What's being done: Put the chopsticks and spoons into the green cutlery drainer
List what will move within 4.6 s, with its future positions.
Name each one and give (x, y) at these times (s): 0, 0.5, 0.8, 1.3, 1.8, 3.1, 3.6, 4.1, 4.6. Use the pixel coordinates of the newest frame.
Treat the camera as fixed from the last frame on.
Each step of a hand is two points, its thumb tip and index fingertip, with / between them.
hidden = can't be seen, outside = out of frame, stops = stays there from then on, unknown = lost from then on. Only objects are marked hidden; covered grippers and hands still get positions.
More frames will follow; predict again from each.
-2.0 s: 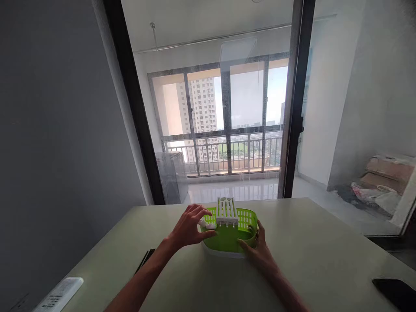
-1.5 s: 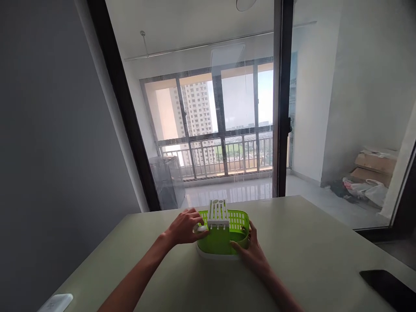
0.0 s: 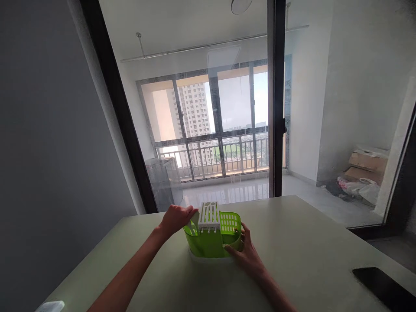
green cutlery drainer: (213, 234) (213, 234) (213, 234) (213, 234) (213, 234) (213, 234) (213, 234) (209, 233) (169, 231)
bunch of white spoons: (193, 223) (189, 214) (179, 205) (154, 237) hidden (159, 304) (159, 300) stops
left hand: (196, 211)/(187, 217) (189, 194)/(179, 203) (172, 184)/(170, 194) (160, 212)/(148, 230) unknown

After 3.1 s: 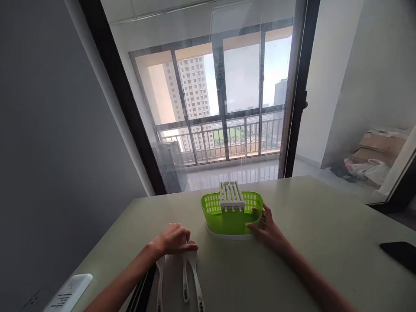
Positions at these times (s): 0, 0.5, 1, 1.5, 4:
green cutlery drainer: (232, 213) (232, 213) (228, 209) (184, 209) (172, 209)
left hand: (198, 247)/(186, 247) (211, 190)/(209, 184) (238, 203)/(232, 188) (186, 197)/(186, 186) (272, 259)/(261, 232)
right hand: (249, 222)/(258, 202) (248, 224)/(258, 202) (250, 223)/(257, 201) (250, 222)/(255, 204) (249, 237)/(245, 238)

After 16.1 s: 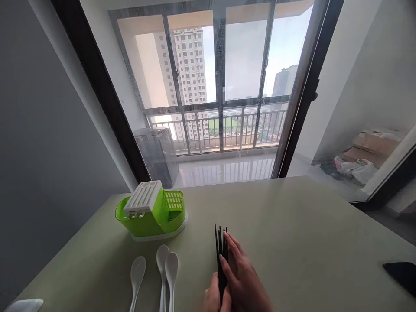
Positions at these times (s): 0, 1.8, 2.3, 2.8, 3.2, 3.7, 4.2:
bunch of white spoons: (159, 280) (159, 280) (164, 282) (170, 284) (195, 271) (264, 259) (256, 275)
bunch of black chopsticks: (222, 267) (239, 295) stops
right hand: (224, 258)/(222, 235) (229, 259)/(222, 239) (230, 260)/(223, 238) (230, 261)/(223, 240) (238, 250)/(234, 234) (249, 236)/(247, 224) (241, 242)/(236, 236)

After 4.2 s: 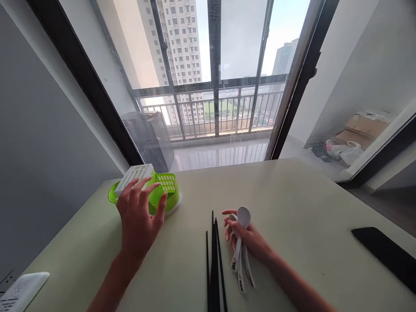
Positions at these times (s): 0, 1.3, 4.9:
green cutlery drainer: (145, 192) (217, 184) (217, 185)
bunch of white spoons: (240, 244) (254, 271) (246, 252)
left hand: (167, 196)/(161, 186) (227, 192)/(224, 173) (194, 219)/(198, 219)
right hand: (228, 218)/(224, 213) (236, 233)/(228, 233) unknown

